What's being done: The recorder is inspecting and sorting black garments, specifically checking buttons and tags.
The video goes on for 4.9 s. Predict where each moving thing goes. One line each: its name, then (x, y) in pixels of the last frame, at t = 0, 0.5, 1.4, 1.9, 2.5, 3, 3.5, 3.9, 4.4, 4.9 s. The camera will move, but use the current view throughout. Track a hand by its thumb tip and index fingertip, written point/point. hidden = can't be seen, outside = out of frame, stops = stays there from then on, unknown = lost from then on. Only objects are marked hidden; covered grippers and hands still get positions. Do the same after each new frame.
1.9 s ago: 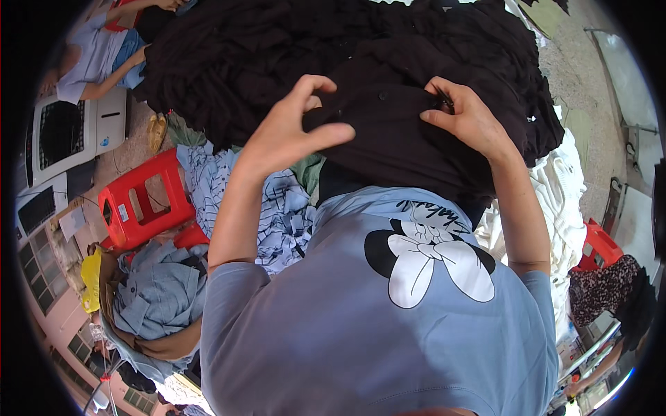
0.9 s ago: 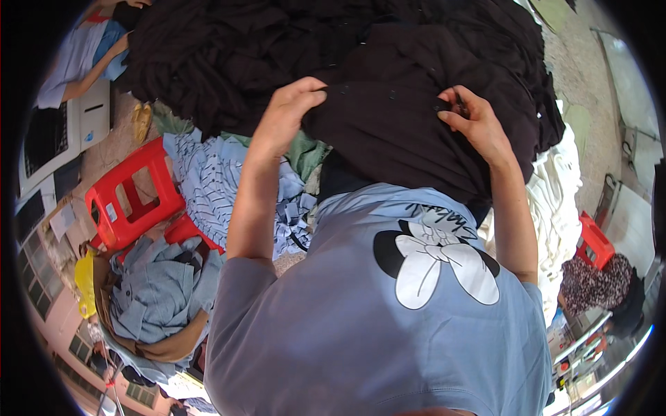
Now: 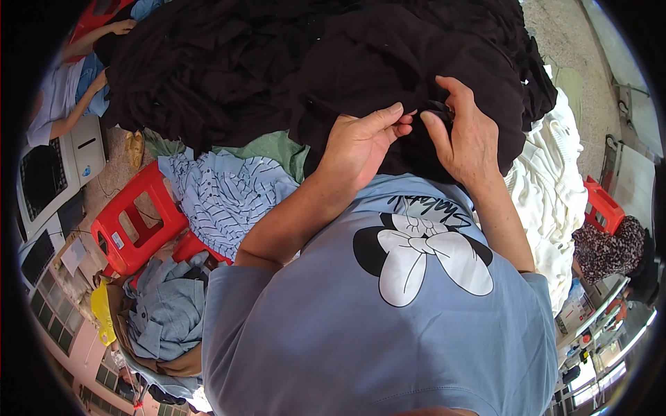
black buttoned cardigan: (406, 78) (408, 76) (415, 78) (409, 98) (406, 86) (419, 75) (429, 73) (427, 66) (461, 91) (451, 76)
small black thread snips: (437, 108) (425, 102) (430, 97) (463, 94) (414, 107) (438, 100) (444, 97) (447, 88) (507, 61) (485, 67)
left hand: (392, 105)/(406, 109) (399, 105)/(411, 106) (400, 104)/(411, 105) (365, 92)/(379, 98) (378, 107)/(391, 108) (411, 96)/(425, 96) (416, 95)/(429, 92) (412, 88)/(423, 87) (434, 52)/(457, 59) (437, 53)/(446, 54)
right hand: (438, 111)/(438, 85) (425, 110)/(436, 96) (431, 103)/(440, 96) (444, 89)/(446, 82) (410, 115)/(420, 101) (433, 106)/(448, 89) (442, 105)/(456, 91) (445, 98)/(453, 85) (474, 59)/(471, 61) (469, 69)/(485, 53)

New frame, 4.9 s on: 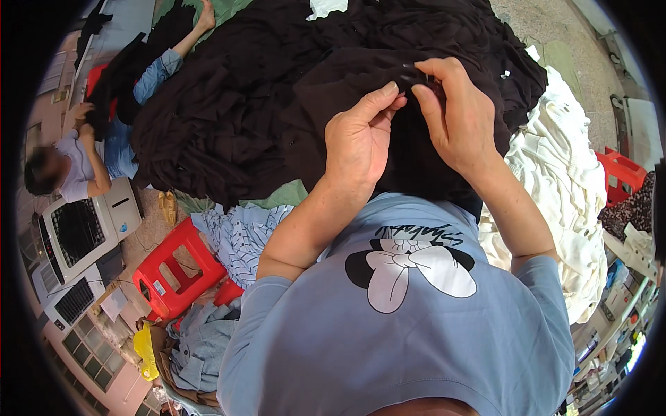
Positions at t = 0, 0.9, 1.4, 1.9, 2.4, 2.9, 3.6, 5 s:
black buttoned cardigan: (401, 104) (408, 116) (411, 117) (412, 119) (404, 126) (405, 130) (407, 134) (364, 107)
small black thread snips: (429, 82) (418, 84) (429, 79) (461, 82) (417, 97) (416, 95) (417, 96) (395, 150)
left hand: (382, 88)/(391, 85) (394, 92)/(401, 88) (396, 95)/(403, 94) (378, 93)/(393, 100) (386, 95)/(399, 94) (389, 97)/(403, 98) (393, 95)/(408, 102) (365, 111)/(382, 112)
right hand: (415, 90)/(423, 69) (426, 92)/(433, 84) (429, 93)/(433, 83) (437, 72)/(437, 66) (417, 106)/(426, 89) (417, 103)/(426, 91) (421, 104)/(428, 95) (390, 147)/(389, 134)

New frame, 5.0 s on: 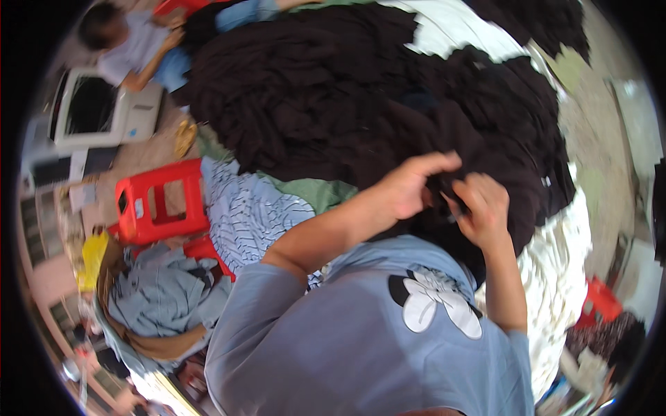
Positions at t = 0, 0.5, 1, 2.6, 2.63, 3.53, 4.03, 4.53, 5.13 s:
black buttoned cardigan: (447, 156) (410, 111) (452, 166) (437, 187) (443, 184) (427, 183) (456, 173) (465, 175) (472, 174)
small black thread snips: (455, 203) (472, 224) (467, 207) (528, 155) (526, 164) (493, 181) (495, 198) (490, 199) (487, 189)
right hand: (450, 198)/(458, 188) (472, 208)/(474, 198) (468, 207)/(468, 193) (490, 172)/(492, 155) (485, 180)/(496, 165) (482, 186)/(478, 184) (482, 190)/(486, 187) (486, 197)/(489, 181) (484, 194)/(495, 183)

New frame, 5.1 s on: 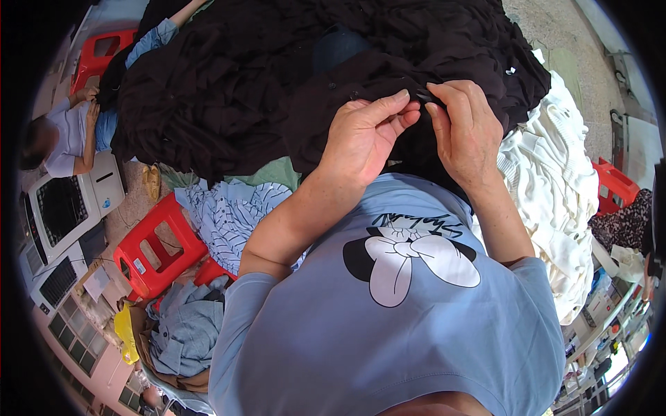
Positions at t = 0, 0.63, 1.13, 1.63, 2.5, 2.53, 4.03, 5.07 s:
black buttoned cardigan: (401, 88) (399, 88) (399, 87) (397, 88) (394, 115) (394, 114) (384, 116) (367, 121)
small black thread snips: (428, 98) (419, 94) (420, 92) (420, 93) (435, 93) (436, 93) (382, 100) (376, 106)
left hand: (397, 92)/(410, 97) (403, 93)/(413, 99) (404, 95)/(413, 99) (402, 96)/(412, 100) (365, 109)/(371, 89) (363, 108)/(367, 91) (353, 109)/(348, 106) (333, 109)/(329, 105)
right hand: (429, 105)/(435, 88) (428, 100)/(431, 88) (429, 98)/(432, 86) (428, 99)/(430, 89) (435, 101)/(434, 87) (435, 101)/(434, 87) (384, 109)/(389, 97) (376, 116)/(383, 102)

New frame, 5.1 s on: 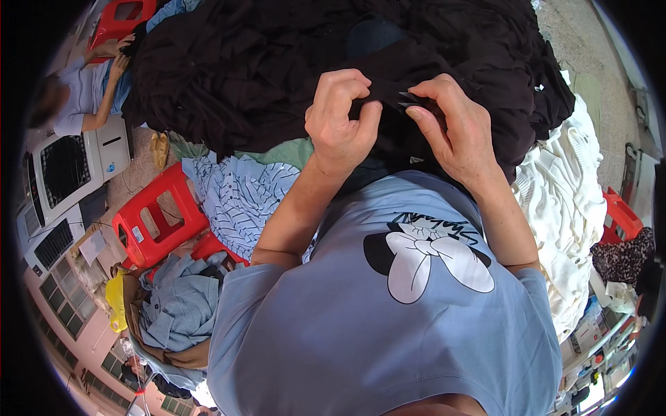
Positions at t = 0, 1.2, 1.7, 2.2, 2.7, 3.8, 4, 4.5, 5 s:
black buttoned cardigan: (401, 114) hidden (408, 120) (408, 120) (408, 121) (401, 100) (399, 102) (421, 98) (423, 100)
small black thread snips: (413, 101) (403, 105) (403, 106) (405, 107) (408, 106) (405, 112) (422, 109) (449, 106) (450, 102)
right hand: (411, 111)/(420, 98) (401, 111)/(410, 104) (404, 112)/(411, 104) (404, 113)/(410, 105) (406, 111)/(411, 105) (400, 119)/(401, 100) (407, 115)/(407, 103) (431, 106)/(434, 89) (434, 100)/(434, 84)

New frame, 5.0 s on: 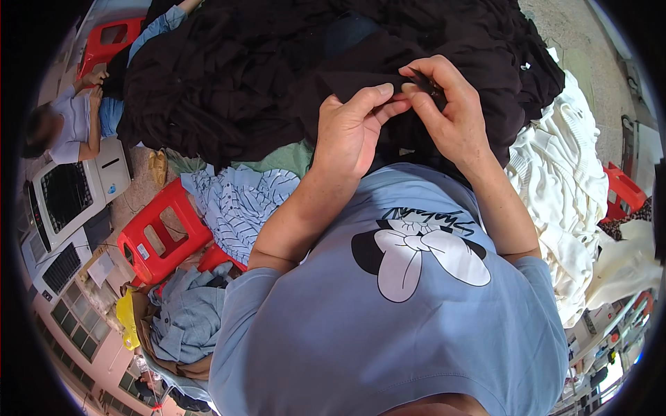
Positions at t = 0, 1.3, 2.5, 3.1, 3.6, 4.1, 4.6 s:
black buttoned cardigan: (401, 88) (403, 85) (395, 104) (384, 90) (374, 44) (486, 25) (409, 93)
small black thread snips: (429, 87) (390, 154) hidden hidden hidden hidden hidden
left hand: (379, 86)/(394, 89) (347, 100)/(369, 88) unknown
right hand: (412, 87)/(410, 72) (398, 144)/(381, 128) (480, 77)/(483, 67) (411, 76)/(406, 53) (532, 13)/outside unknown

